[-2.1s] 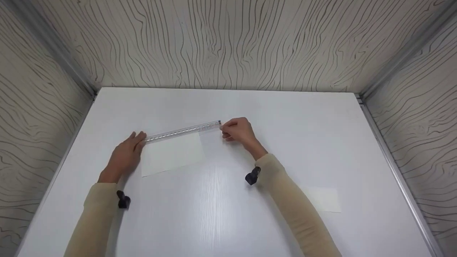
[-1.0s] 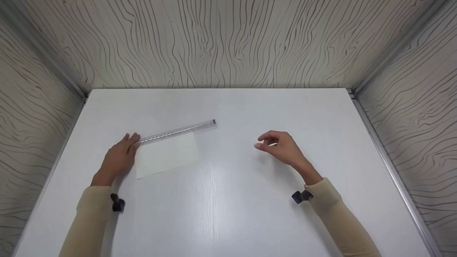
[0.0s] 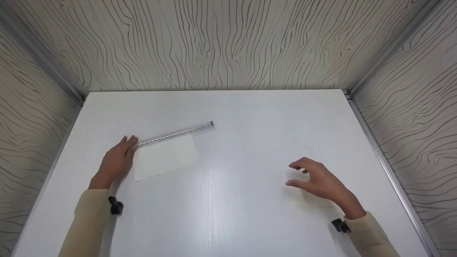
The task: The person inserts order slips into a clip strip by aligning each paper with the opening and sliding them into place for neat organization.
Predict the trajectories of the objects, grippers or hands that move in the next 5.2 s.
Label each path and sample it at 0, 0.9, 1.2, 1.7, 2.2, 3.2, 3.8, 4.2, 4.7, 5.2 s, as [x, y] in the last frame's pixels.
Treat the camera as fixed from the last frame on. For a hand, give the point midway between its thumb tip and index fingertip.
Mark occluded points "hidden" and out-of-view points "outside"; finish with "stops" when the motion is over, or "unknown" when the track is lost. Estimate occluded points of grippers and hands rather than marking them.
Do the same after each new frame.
small white paper order slip: [311, 195] [311, 195] [311, 195] [311, 193] [311, 193] [312, 193] [311, 194] [305, 186] [292, 177] [284, 168]
right hand: [293, 181] [304, 194] [306, 197] [306, 196] [306, 195] [309, 193] [316, 187] [313, 179] [304, 170] [298, 164]

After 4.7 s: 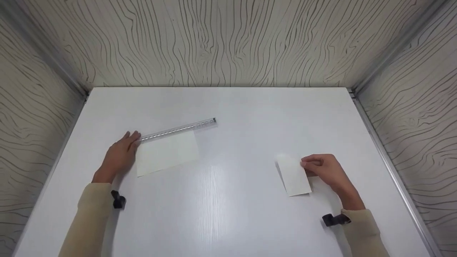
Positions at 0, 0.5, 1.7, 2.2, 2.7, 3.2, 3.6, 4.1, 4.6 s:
small white paper order slip: [293, 176] [286, 166] [265, 150] [255, 146] [246, 142] [240, 139] [236, 138] [231, 136] [228, 135]
right hand: [306, 168] [300, 162] [278, 148] [267, 145] [259, 142] [253, 139] [249, 137] [244, 136] [241, 135]

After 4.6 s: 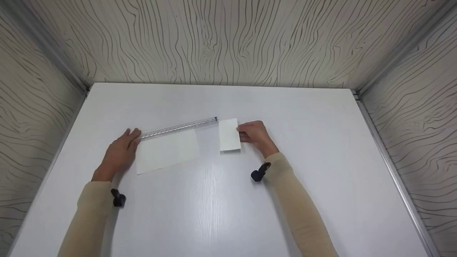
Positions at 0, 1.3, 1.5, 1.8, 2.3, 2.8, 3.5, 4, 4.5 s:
small white paper order slip: [229, 135] [221, 134] [219, 135] [215, 135] [213, 136] [209, 137] stops
right hand: [242, 134] [233, 132] [232, 132] [227, 133] [225, 134] [222, 134] stops

